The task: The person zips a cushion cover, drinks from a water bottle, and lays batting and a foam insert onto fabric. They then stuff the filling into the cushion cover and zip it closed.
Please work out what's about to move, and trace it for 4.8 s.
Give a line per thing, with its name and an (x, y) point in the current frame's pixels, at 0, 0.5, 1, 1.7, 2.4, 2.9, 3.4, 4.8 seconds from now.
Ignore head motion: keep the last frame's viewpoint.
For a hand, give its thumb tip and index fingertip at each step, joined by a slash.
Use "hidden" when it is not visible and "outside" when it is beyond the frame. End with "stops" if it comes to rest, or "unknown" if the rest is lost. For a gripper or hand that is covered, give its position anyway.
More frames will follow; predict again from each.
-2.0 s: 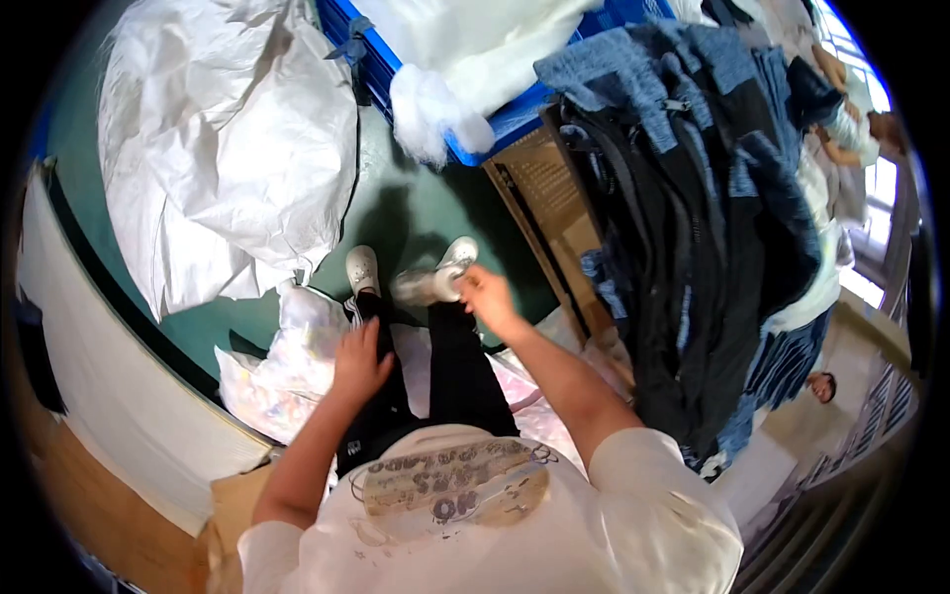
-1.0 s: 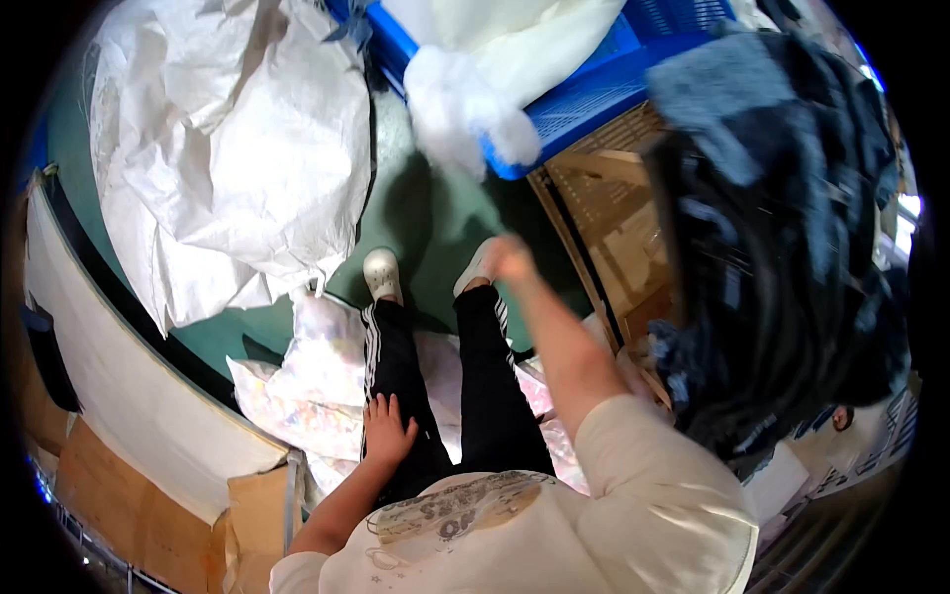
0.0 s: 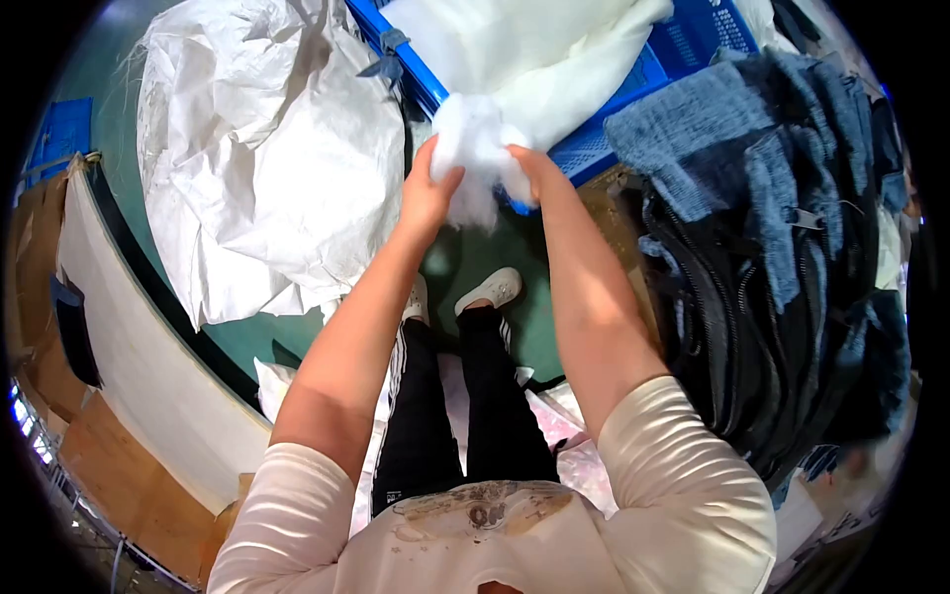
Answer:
white batting sheet: (478, 148) (533, 256) outside hidden (857, 360) (899, 416) (821, 451) (738, 539)
long folded length of white batting: (527, 52) (527, 52) (527, 52) (527, 52) outside hidden (772, 89) outside
left hand: (456, 173)/(444, 144) (494, 417)/(519, 374) (367, 482)/(367, 450) unknown
right hand: (507, 142)/(499, 152) (523, 359)/(506, 339) unknown

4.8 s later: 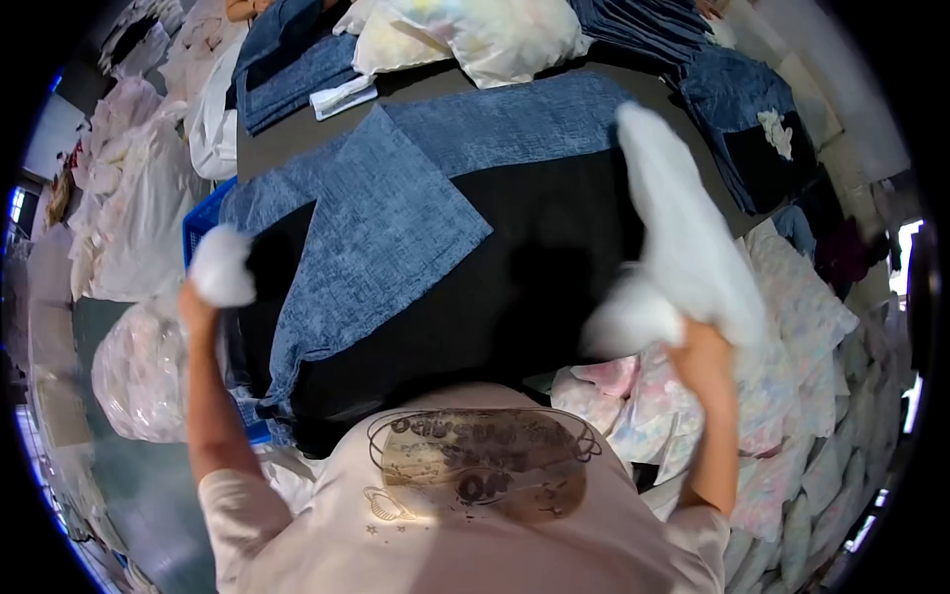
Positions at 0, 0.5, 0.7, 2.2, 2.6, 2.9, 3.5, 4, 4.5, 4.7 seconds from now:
white batting sheet: (686, 252) (627, 298) (646, 151) (579, 121) (561, 117) (441, 136) (398, 183) (387, 170) stops
blue and black cushion cover: (445, 245) (445, 245) (445, 245) (406, 220) (393, 222) (359, 239) (341, 258) (338, 249) (331, 245) (330, 248)
small white tissue: (341, 92) (341, 92) (341, 92) (341, 92) (341, 92) (341, 92) (341, 78) (326, 111) stops
left hand: (220, 285)/(208, 279) (327, 464)/(320, 453) (208, 408)/(218, 411) (316, 215)/(303, 188) (296, 163)/(291, 164) (333, 140)/(334, 114) (370, 173)/(370, 149) (365, 171)/(365, 149) stops
right hand: (665, 356)/(674, 329) (648, 280)/(632, 272) outside (481, 120)/(488, 96) (460, 133)/(462, 131) (352, 170)/(363, 172) (343, 80)/(348, 53) (336, 111)/(332, 111) (339, 119)/(319, 104) (341, 117)/(319, 106)

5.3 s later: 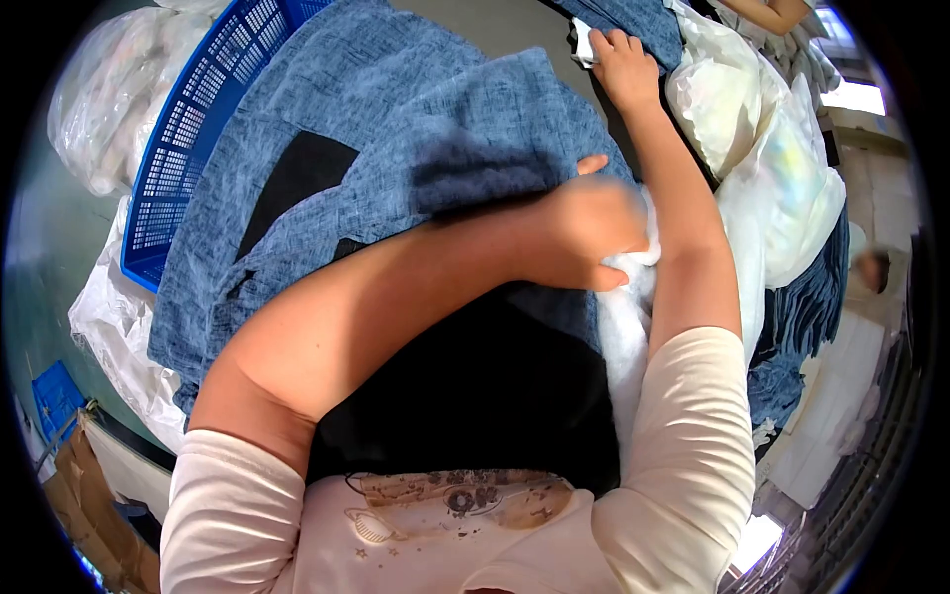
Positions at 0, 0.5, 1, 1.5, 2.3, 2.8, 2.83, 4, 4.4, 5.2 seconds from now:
white batting sheet: (626, 319) (630, 309) (625, 314) (632, 315) (672, 385) (714, 454) (713, 459) (652, 520) (615, 468) (305, 296)
blue and black cushion cover: (416, 208) (420, 206) (418, 211) (421, 211) (447, 264) (462, 286) (459, 283) (241, 424) stops
small white tissue: (585, 43) (590, 43) (594, 33) (616, 59) (618, 68) stops
left hand: (614, 277)/(638, 244) (614, 278)/(641, 248) (613, 278)/(640, 244) (618, 280)/(644, 246) (616, 277)/(643, 246) (524, 284)/(573, 225) (484, 265)/(530, 203) (600, 555)/(604, 497) (515, 562)/(538, 528) (86, 333)/(110, 306)
right hand: (598, 56)/(595, 36) (602, 62)/(605, 33) (599, 62)/(591, 53) (572, 70)/(572, 60) (732, 245)/(727, 225) (643, 449)/(666, 421) (639, 448)/(664, 420) (823, 261)/(803, 267) (712, 200)/(723, 206) outside

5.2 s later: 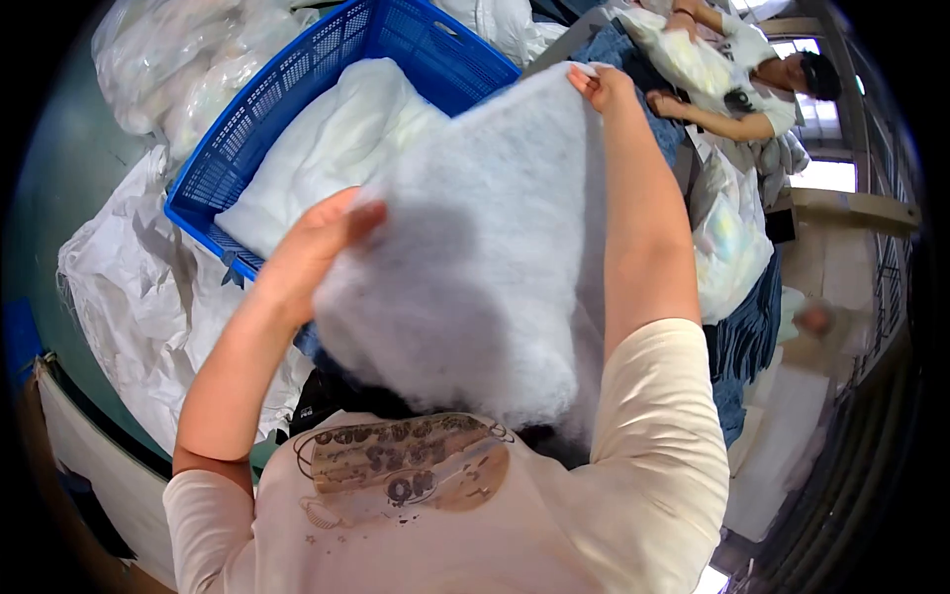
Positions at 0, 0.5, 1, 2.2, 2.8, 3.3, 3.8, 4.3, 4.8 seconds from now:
white batting sheet: (482, 260) (480, 276) (495, 272) (524, 287) (540, 276) (544, 320) (528, 303) (528, 299) (506, 299)
left hand: (374, 207)/(388, 202) (345, 219)/(339, 200) (382, 208)/(375, 196) (354, 287)/(368, 261) (573, 389)/(577, 348) (579, 396)/(574, 368) (612, 305)/(630, 281) (644, 284)/(646, 264) (633, 208)/(607, 190)
right hand: (595, 68)/(586, 68) (507, 109)/(497, 96) (563, 115)/(546, 107) (665, 443)/(657, 444) (652, 438)/(647, 440) (696, 456)/(699, 449) (703, 361)/(698, 351) (708, 357)/(710, 350) (675, 326)/(678, 318)

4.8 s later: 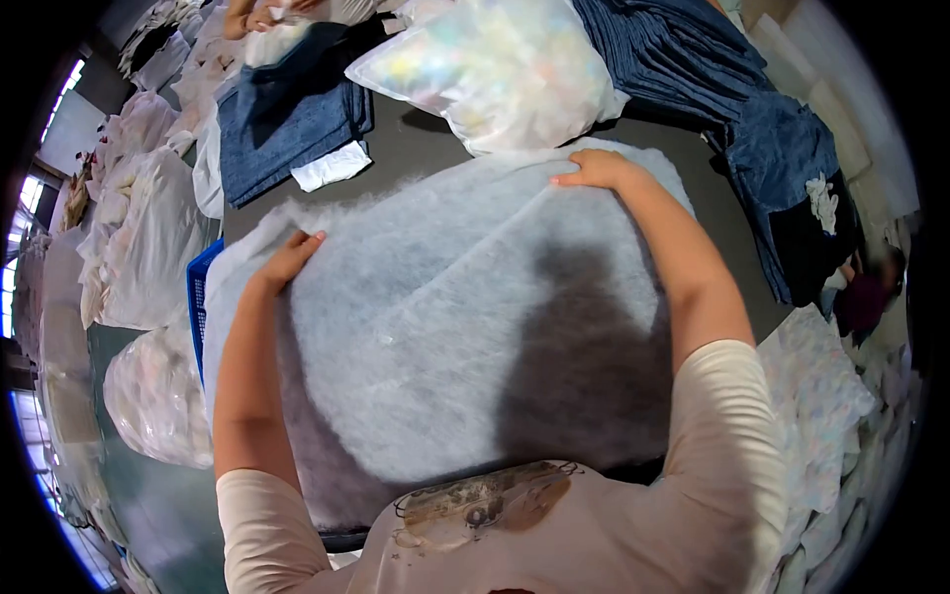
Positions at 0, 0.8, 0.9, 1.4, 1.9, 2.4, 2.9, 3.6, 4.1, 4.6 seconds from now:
white batting sheet: (468, 327) (466, 327) (477, 323) (482, 318) (495, 275) stops
pink multicolored foam insert: (658, 467) (658, 467) (658, 467) (658, 467) (658, 467) (658, 467) (658, 467) (694, 394) (716, 447) (800, 554)
left hand: (315, 230)/(312, 237) (310, 229)/(301, 225) (281, 248)/(275, 236) (408, 508)/(389, 461) (410, 524)/(411, 493) (402, 524)/(406, 504) (686, 505)/(712, 483) (688, 428)/(698, 407) (698, 431)/(717, 409) (755, 544)/(772, 509)
right hand: (558, 185)/(572, 161) (591, 178)/(597, 146) (617, 195)/(620, 158) (733, 388)/(746, 350) (706, 410)/(740, 386) (611, 532)/(633, 519) (569, 547)/(562, 547) (701, 394)/(693, 397) (773, 495)/(764, 503) unknown

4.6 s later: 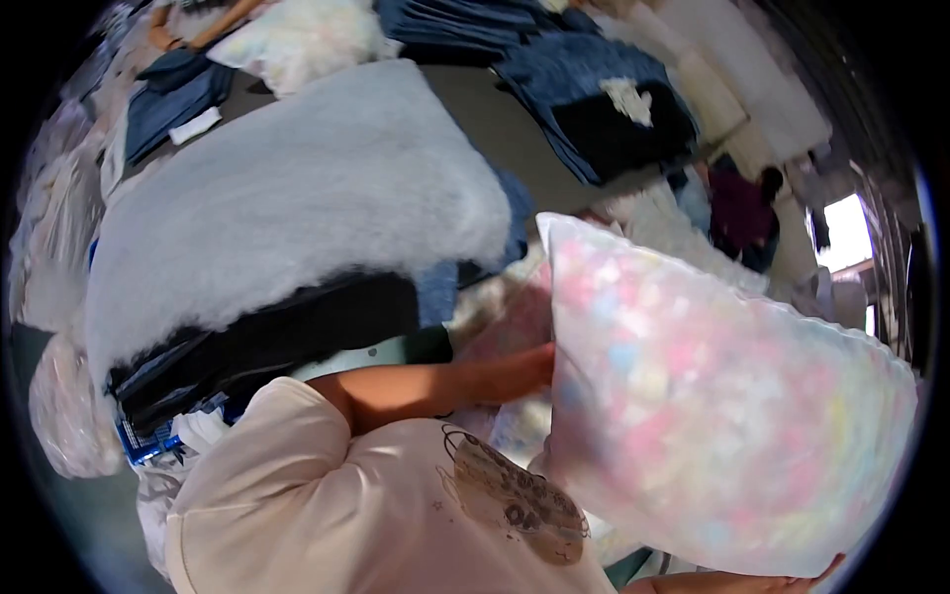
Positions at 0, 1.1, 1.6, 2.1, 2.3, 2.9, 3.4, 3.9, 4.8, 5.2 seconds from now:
white batting sheet: (297, 215) (297, 215) (297, 215) (297, 215) hidden hidden hidden hidden (121, 313) (139, 279)
pink multicolored foam insert: (712, 408) (130, 226) (94, 132) (207, 139) (158, 86) (148, 186) (118, 209) (119, 219) (57, 309) (39, 324)
left hand: (576, 347)/(588, 308) (52, 296)/(53, 284) (146, 194)/(168, 142) (206, 126)/(213, 95) (181, 191)/(204, 150) (96, 193)/(100, 186) (98, 199)/(99, 186) (89, 174)/(94, 156) (67, 355)/(75, 354) (76, 347)/(87, 348)
right hand: (811, 532)/(812, 519) (146, 125)/(151, 152) (218, 166)/(196, 133) (238, 102)/(233, 82) (244, 159)/(227, 144) (226, 148)/(207, 120) (362, 56)/(405, 49) (291, 30)/(310, 13) (134, 148)/(157, 134) (80, 250)/(87, 244)

